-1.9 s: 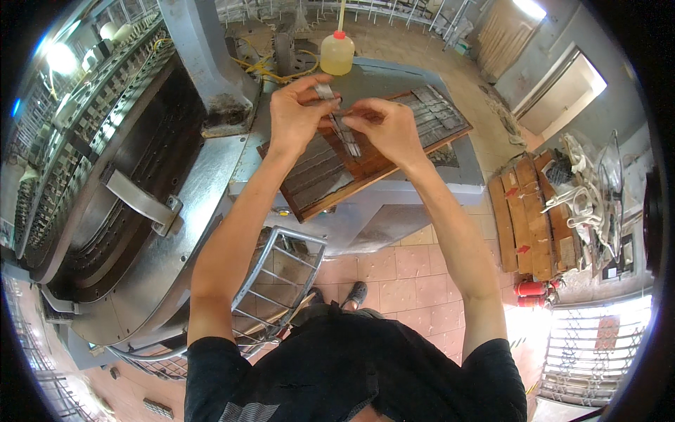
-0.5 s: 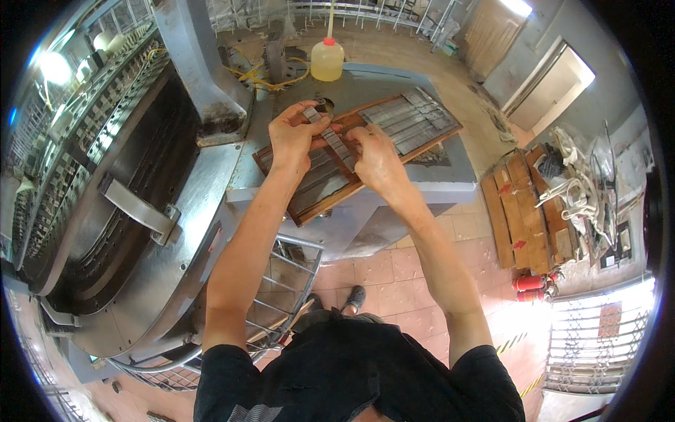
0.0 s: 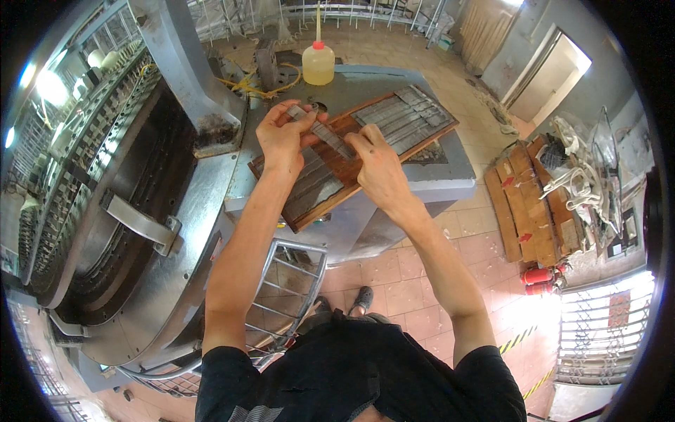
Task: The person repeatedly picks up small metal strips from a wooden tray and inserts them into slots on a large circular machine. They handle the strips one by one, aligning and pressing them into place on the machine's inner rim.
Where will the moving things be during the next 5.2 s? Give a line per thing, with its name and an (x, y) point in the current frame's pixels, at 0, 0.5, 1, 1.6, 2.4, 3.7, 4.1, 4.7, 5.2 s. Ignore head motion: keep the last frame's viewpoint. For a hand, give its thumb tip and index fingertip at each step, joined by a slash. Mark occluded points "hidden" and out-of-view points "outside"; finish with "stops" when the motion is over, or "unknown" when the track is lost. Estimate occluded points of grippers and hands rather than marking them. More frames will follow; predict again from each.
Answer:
thick bundle of metal needle strips: (321, 131) (336, 117) (354, 137) (339, 308) (282, 404) outside outside outside outside
left hand: (312, 113)/(301, 100) (351, 128)/(342, 95) (360, 156)/(361, 134) (344, 315)/(336, 291) (287, 409)/(275, 391) outside outside outside outside/(225, 421)
right hand: (366, 158)/(349, 140) (348, 119)/(345, 95) (353, 110)/(357, 94) (331, 290)/(321, 269) (260, 397)/(252, 385) outside/(189, 414) outside/(191, 418) outside/(208, 420) outside/(208, 417)

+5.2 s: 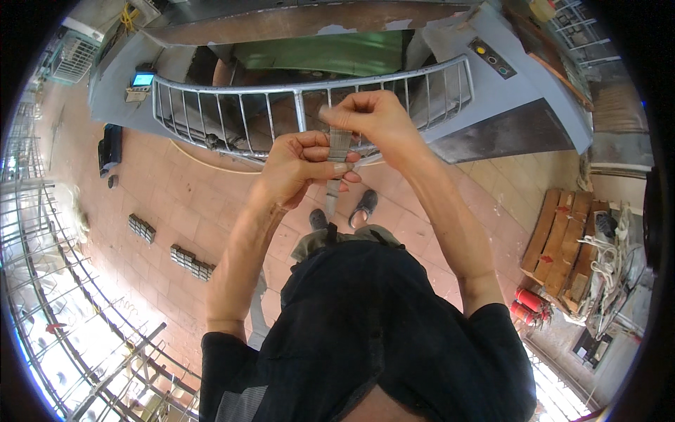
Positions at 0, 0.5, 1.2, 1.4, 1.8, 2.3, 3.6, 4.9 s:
thick bundle of metal needle strips: (336, 160) (344, 138) (297, 91) (285, 80) (249, 74) (227, 74) (257, 64) (341, 88)
metal air blow gun with hose: hidden hidden (410, 122) (403, 110) (332, 129) (317, 131) (317, 111) hidden
left hand: (342, 166)/(344, 144) (354, 140)/(350, 119) (311, 109)/(301, 82) (296, 95)/(287, 70) (258, 80)/(250, 62) (242, 76)/(229, 62) (274, 84)/(266, 61) (347, 101)/(344, 86)
right hand: (325, 117)/(332, 120) (356, 110)/(356, 107) (399, 134)/(405, 123) (389, 127)/(387, 116) (329, 143)/(329, 141) (317, 144)/(319, 136) (315, 126)/(320, 119) (333, 64)/(328, 52)

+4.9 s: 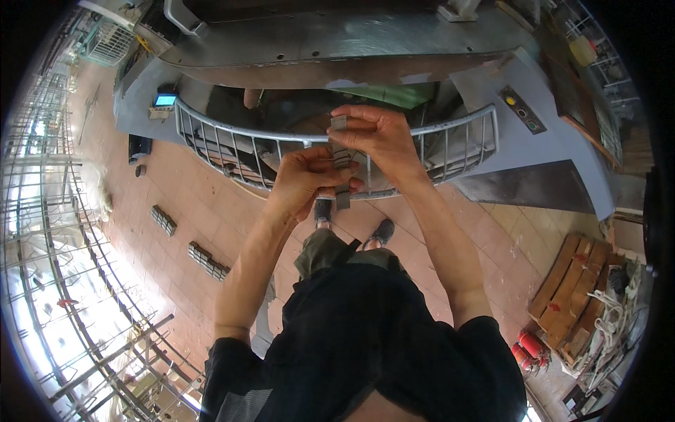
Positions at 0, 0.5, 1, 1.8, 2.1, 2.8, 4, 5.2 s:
thick bundle of metal needle strips: (341, 159) (249, 102) (236, 103) (242, 102) (250, 101) (252, 99) (257, 90) (250, 93)
left hand: (345, 174)/(346, 154) (286, 120)/(296, 112) (281, 139)/(296, 122) (280, 142)/(297, 128) (290, 129)/(301, 117) (295, 127)/(305, 116) (294, 129)/(308, 118) (297, 137)/(310, 121)
right hand: (333, 134)/(331, 115) (286, 97)/(289, 97) (287, 94)/(292, 99) (285, 96)/(291, 110) (289, 107)/(293, 109) (289, 102)/(293, 104) (292, 101)/(293, 97) (291, 101)/(294, 94)

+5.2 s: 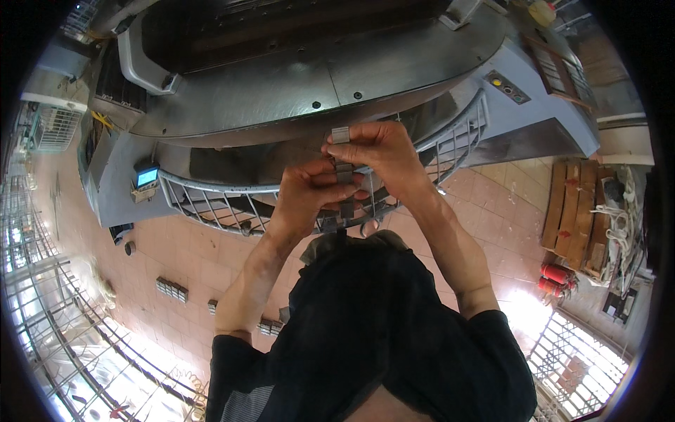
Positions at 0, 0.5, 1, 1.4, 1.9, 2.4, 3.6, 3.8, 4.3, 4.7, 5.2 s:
thick bundle of metal needle strips: (344, 174) (298, 97) (341, 86) (338, 80) stops
thin bunch of metal needle strips: hidden hidden hidden (374, 56) (293, 5) (291, 5) hidden hidden hidden hidden hidden
left hand: (351, 189)/(355, 167) (316, 117)/(314, 100) (341, 120)/(351, 80) (335, 98)/(332, 67) outside outside (277, 14)/(288, 5) stops
right hand: (334, 152)/(330, 142) (328, 159)/(323, 143) (352, 95)/(344, 96) (384, 84)/(383, 68) (306, 18)/(312, 10) outside/(308, 5) outside stops

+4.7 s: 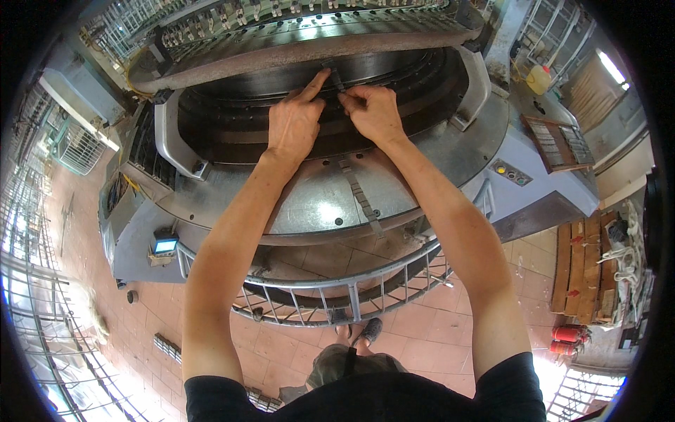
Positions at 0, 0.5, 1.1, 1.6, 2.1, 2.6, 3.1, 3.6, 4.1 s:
thin bunch of metal needle strips: hidden hidden hidden hidden hidden (257, 111) (279, 113) (305, 115) (308, 117)
few metal needle strips: (339, 83) (338, 82) (334, 87) (339, 99) (339, 92) (335, 77) hidden hidden hidden
left hand: (305, 115)/(317, 108) (306, 115)/(317, 108) (303, 109)/(312, 103) (305, 112)/(306, 116) (303, 108)/(317, 91) (301, 95)/(311, 83) (304, 102)/(309, 96) (295, 98)/(295, 93) (297, 102)/(298, 96)
right hand: (343, 95)/(345, 94) (343, 95)/(346, 94) (337, 98)/(346, 106) (340, 116)/(346, 118) (340, 112)/(345, 115) (334, 92)/(339, 91) (330, 69)/(341, 74) (329, 65)/(320, 65) (330, 61)/(325, 61)

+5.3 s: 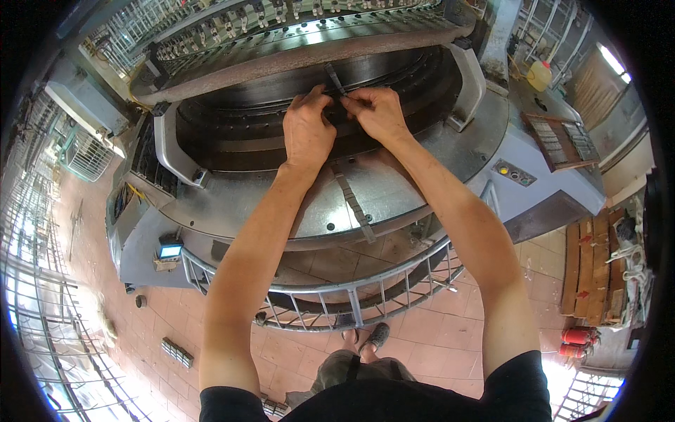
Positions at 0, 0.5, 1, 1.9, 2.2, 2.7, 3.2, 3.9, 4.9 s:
few metal needle strips: (336, 81) (336, 82) (337, 83) (339, 85) (339, 85) (339, 93) (347, 116) (334, 76) hidden
left hand: (317, 114)/(327, 102) (320, 116)/(330, 105) (321, 116)/(331, 106) (324, 117)/(332, 109) (324, 119)/(333, 109) (318, 114)/(327, 106) (322, 114)/(325, 114) (314, 100)/(313, 104) (303, 98)/(308, 96)
right hand: (344, 101)/(345, 102) (345, 101)/(345, 99) (346, 102)/(345, 100) (347, 102)/(346, 100) (347, 101)/(346, 100) (343, 105)/(353, 111) (354, 125)/(353, 125) (339, 91)/(339, 87) (319, 66)/(310, 62)

